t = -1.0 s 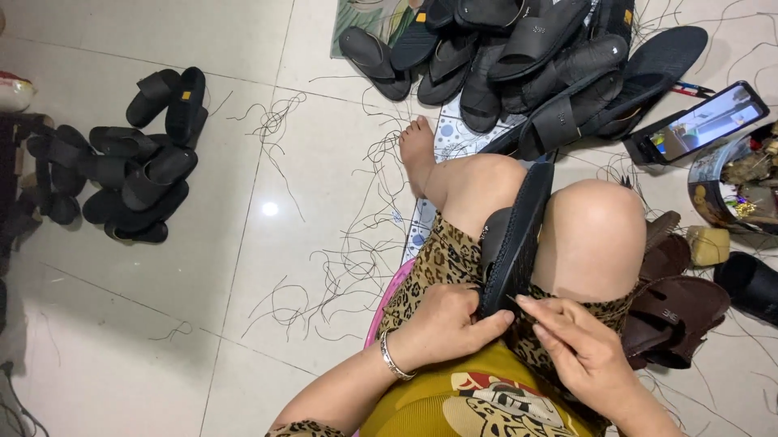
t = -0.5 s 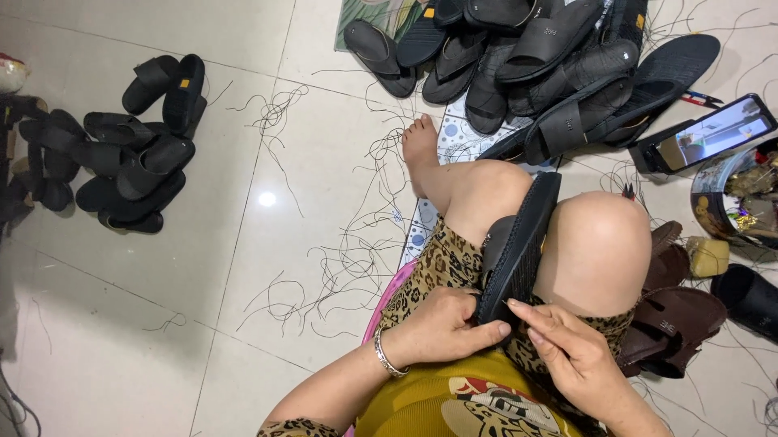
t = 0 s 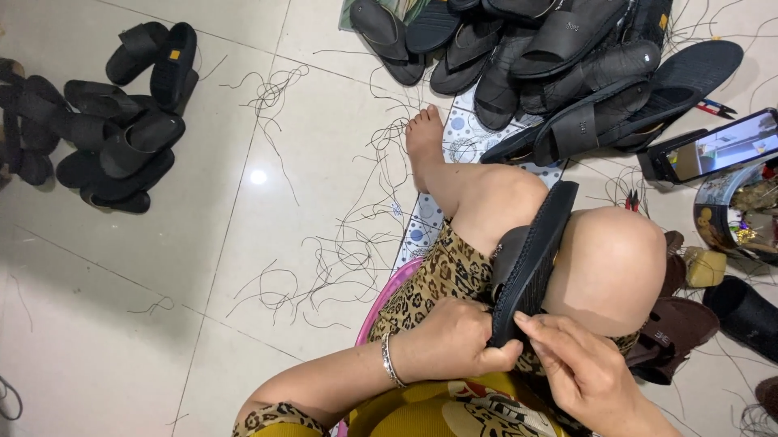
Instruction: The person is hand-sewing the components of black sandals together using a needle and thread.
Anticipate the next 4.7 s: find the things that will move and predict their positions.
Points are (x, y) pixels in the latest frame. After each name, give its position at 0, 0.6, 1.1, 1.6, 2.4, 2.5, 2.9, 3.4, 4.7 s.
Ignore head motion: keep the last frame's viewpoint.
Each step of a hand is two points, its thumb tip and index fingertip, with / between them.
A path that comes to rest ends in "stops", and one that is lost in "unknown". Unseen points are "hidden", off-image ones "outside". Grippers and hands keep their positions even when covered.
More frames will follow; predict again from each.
black slide sandal: (532, 261) (533, 278) (532, 279) (543, 267) (555, 277) (553, 272) (550, 281) (555, 291) (512, 222)
needle with black thread: hidden (539, 332) (470, 369) (539, 343) (608, 360) (608, 363) (608, 375) (609, 394) hidden
left hand: (514, 342)/(478, 346) (493, 335)/(467, 317) (449, 383)/(461, 370) (483, 355)/(519, 357) (557, 360)/(557, 273) (549, 348)/(542, 262) (560, 382)/(540, 268) (527, 354)/(502, 273) (544, 291)/(550, 280)
right hand: (539, 344)/(522, 318) (536, 346)/(547, 315) (532, 360)/(538, 328) (550, 361)/(544, 330) (623, 354)/(604, 350) (676, 377)/(656, 369) (765, 418)/(767, 386) (607, 404)/(576, 396) (620, 217)/(634, 209)

